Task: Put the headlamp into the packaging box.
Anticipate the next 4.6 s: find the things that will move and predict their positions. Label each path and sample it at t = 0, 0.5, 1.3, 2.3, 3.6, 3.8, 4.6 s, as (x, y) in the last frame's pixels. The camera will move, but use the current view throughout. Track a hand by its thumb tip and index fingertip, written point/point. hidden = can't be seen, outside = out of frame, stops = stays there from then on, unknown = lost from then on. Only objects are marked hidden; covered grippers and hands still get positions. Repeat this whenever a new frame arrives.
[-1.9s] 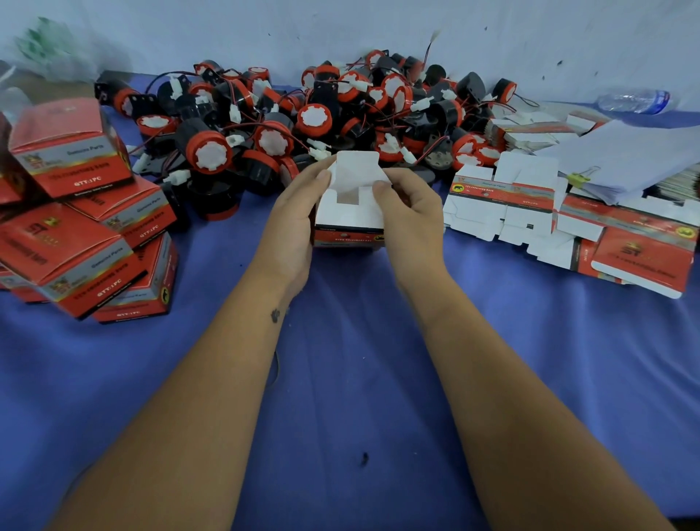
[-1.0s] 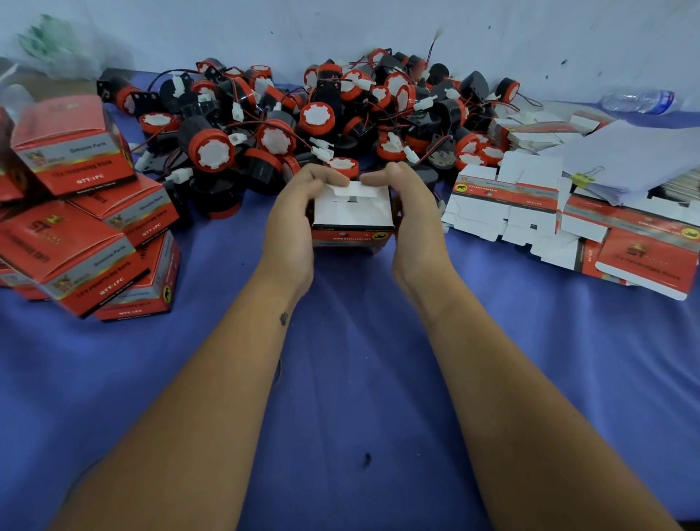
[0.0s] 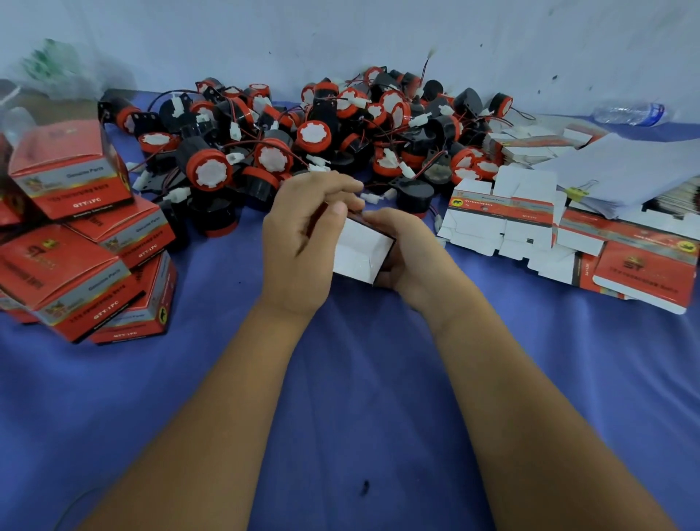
red and white packaging box: (359, 247) (341, 209) (287, 196) (317, 198) (332, 196) (332, 201) (330, 219)
red and black wired headlamp: hidden hidden (339, 188) (414, 169) (318, 214) (322, 221) (320, 221)
left hand: (335, 201)/(357, 185) (338, 231)/(310, 190) (302, 216)/(254, 206) (320, 220)/(297, 194) (314, 248)/(313, 198) (317, 243)/(313, 198) (328, 249)/(314, 200)
right hand: (361, 219)/(349, 226) (366, 240)/(353, 236) (325, 203)/(349, 184) (388, 183)/(433, 153) (315, 227)/(321, 216) (322, 229)/(333, 233) (354, 198)/(354, 201)

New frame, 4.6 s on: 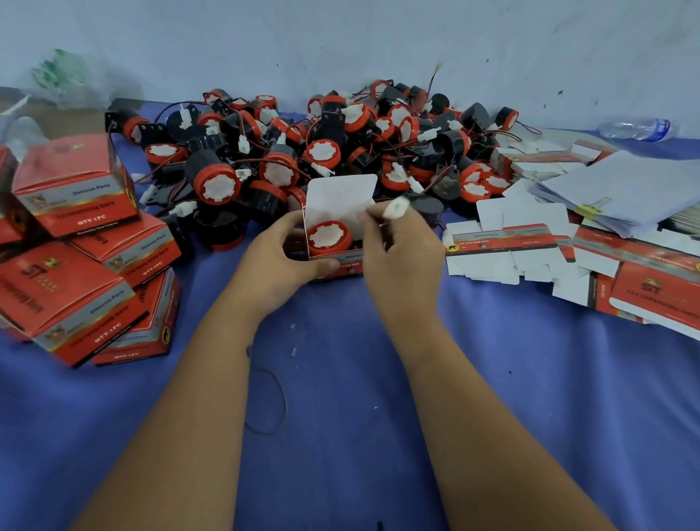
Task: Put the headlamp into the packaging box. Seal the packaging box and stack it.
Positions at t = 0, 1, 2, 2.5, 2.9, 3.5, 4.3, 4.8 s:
left hand: (336, 266)/(323, 215) (337, 231)/(324, 216) (337, 234)/(329, 208) (338, 233)/(328, 201) (339, 240)/(337, 201) (338, 240)/(333, 195) (321, 235)/(326, 197) (334, 239)/(332, 199)
right hand: (364, 215)/(365, 218) (360, 233)/(354, 233) (370, 199)/(361, 207) (358, 223)/(366, 220) (363, 227)/(369, 227) (371, 225)/(375, 238) (373, 241)/(363, 232) (365, 246)/(355, 244)

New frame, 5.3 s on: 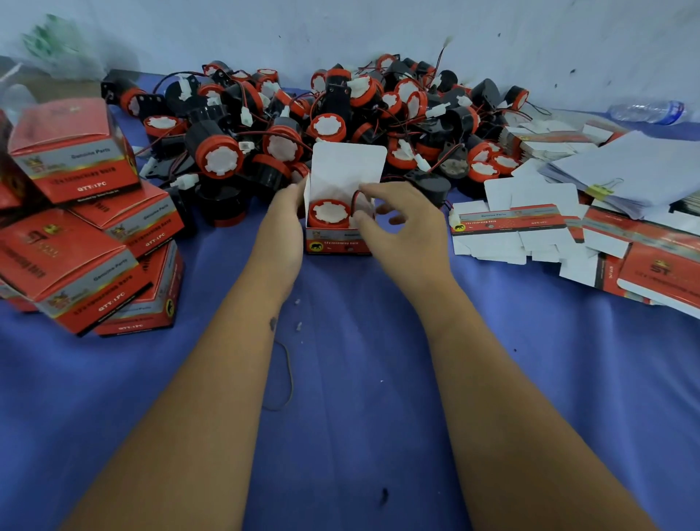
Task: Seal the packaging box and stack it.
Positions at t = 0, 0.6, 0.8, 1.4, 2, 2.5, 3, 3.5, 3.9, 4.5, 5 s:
red and white packaging box: (341, 214) (348, 217) (346, 223) (340, 230) (343, 229) (343, 228) (343, 228) (341, 228) (339, 227) (339, 224) (335, 221)
left hand: (305, 188)/(345, 187) (335, 213)/(338, 177) (333, 216)/(339, 187) (332, 233)/(332, 199) (334, 215)/(344, 196) (320, 213)/(322, 201) (319, 203)/(321, 192) (321, 219)/(320, 214) (331, 233)/(328, 216) (338, 226)/(342, 208) (319, 218)/(311, 205)
right hand: (360, 211)/(363, 186) (366, 208)/(362, 199) (365, 214)/(369, 174) (353, 233)/(347, 209) (350, 214)/(344, 202) (360, 209)/(358, 188) (362, 210)/(358, 198) (363, 213)/(363, 201) (359, 229)/(358, 209) (357, 229)/(351, 222) (352, 230)/(354, 219)

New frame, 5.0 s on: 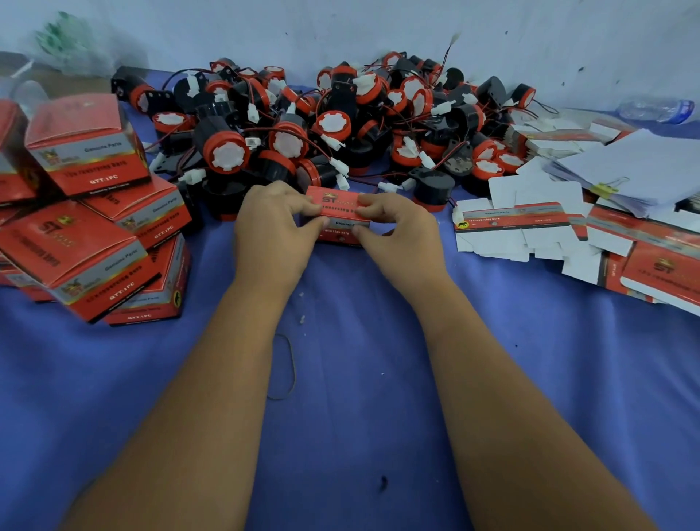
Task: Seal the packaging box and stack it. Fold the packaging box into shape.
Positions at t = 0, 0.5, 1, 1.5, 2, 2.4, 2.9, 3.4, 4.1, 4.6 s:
red and white packaging box: (339, 216) (324, 212) (209, 231) stops
red and white packaging box: (512, 218) (512, 218) (512, 218) (501, 217) (390, 236) (355, 244) (347, 201) (315, 162) (360, 186) (361, 193)
left hand: (324, 214)/(315, 201) (325, 187)/(324, 196) (320, 190)/(319, 178) (288, 196)/(299, 189) (367, 250)/(366, 220) (322, 211)/(329, 194) (334, 176)/(359, 174) (313, 166)/(290, 121) (377, 236)/(347, 166) (371, 248)/(350, 162)
right hand: (356, 226)/(358, 215) (321, 244)/(312, 226) (370, 221)/(349, 209) (436, 235)/(456, 224) (406, 224)/(423, 216) (388, 214)/(377, 213) (333, 191)/(343, 164) (294, 219)/(310, 170) (371, 207)/(361, 197) (374, 191)/(352, 199)

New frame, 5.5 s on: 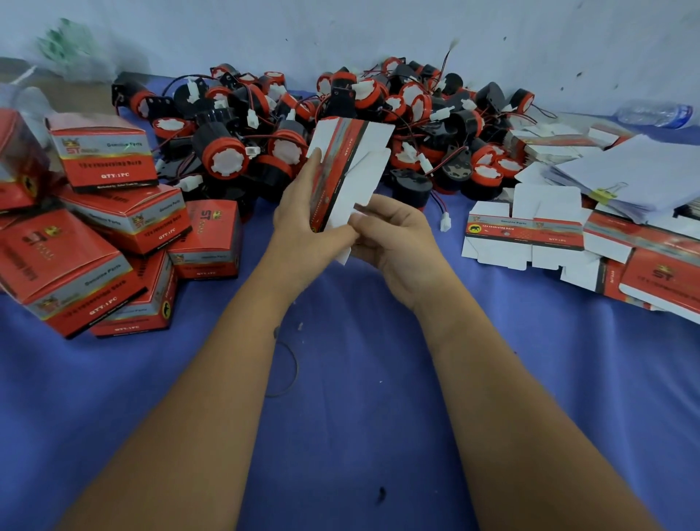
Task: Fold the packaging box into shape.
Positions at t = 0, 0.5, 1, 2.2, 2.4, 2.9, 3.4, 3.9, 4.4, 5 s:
red and white packaging box: (345, 181) (380, 181) (364, 211) (354, 213) (356, 213) (354, 214) (351, 217) (356, 224) (352, 225) (378, 190)
left hand: (356, 227)/(320, 147) (367, 221)/(350, 138) (365, 202)/(364, 159) (328, 193)/(323, 173) (331, 175)/(342, 147) (332, 199)/(342, 155) (321, 197)/(331, 158) (339, 195)/(345, 176) (335, 207)/(341, 190) (340, 185)/(319, 157)
right hand: (350, 222)/(340, 207) (378, 225)/(367, 222) (391, 200)/(385, 183) (380, 191)/(371, 183) (377, 204)/(374, 175) (370, 216)/(362, 175) (374, 177)/(355, 152) (374, 204)/(357, 193) (365, 217)/(360, 197) (397, 198)/(411, 178)

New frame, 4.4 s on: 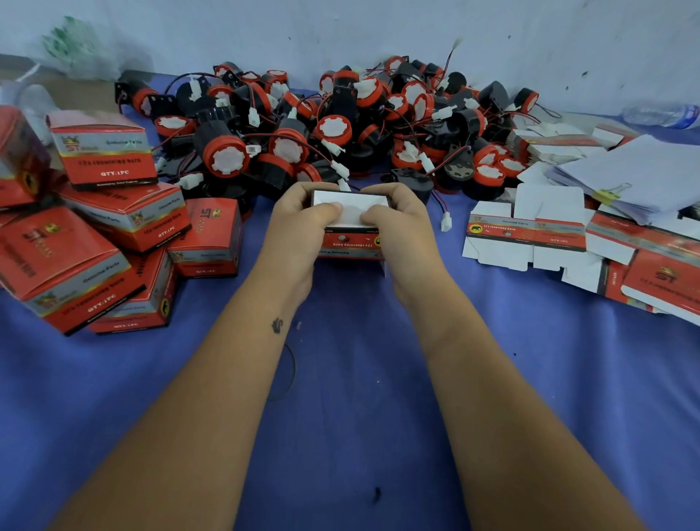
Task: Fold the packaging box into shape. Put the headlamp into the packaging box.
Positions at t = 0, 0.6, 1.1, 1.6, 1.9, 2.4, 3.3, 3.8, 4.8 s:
red and white packaging box: (351, 224) (378, 189) (352, 206) (335, 213) (340, 211) (341, 211) (328, 200) (351, 212) (358, 198)
red and black wired headlamp: (413, 185) (413, 185) (413, 185) (413, 185) (413, 185) (417, 188) (395, 161) (338, 197) (339, 209)
left hand: (335, 206)/(340, 189) (340, 184)/(319, 156) (323, 229)/(337, 181) (311, 204)/(327, 192) (305, 202)/(320, 192) (307, 203)/(324, 195) (310, 208)/(297, 164) (332, 220)/(337, 175) (370, 242)/(368, 234)
right hand: (364, 216)/(360, 196) (397, 197)/(411, 177) (414, 204)/(402, 195) (361, 211)/(342, 203) (429, 193)/(440, 164) (398, 200)/(426, 182) (387, 189)/(424, 151) (377, 212)/(370, 198) (396, 192)/(405, 205)

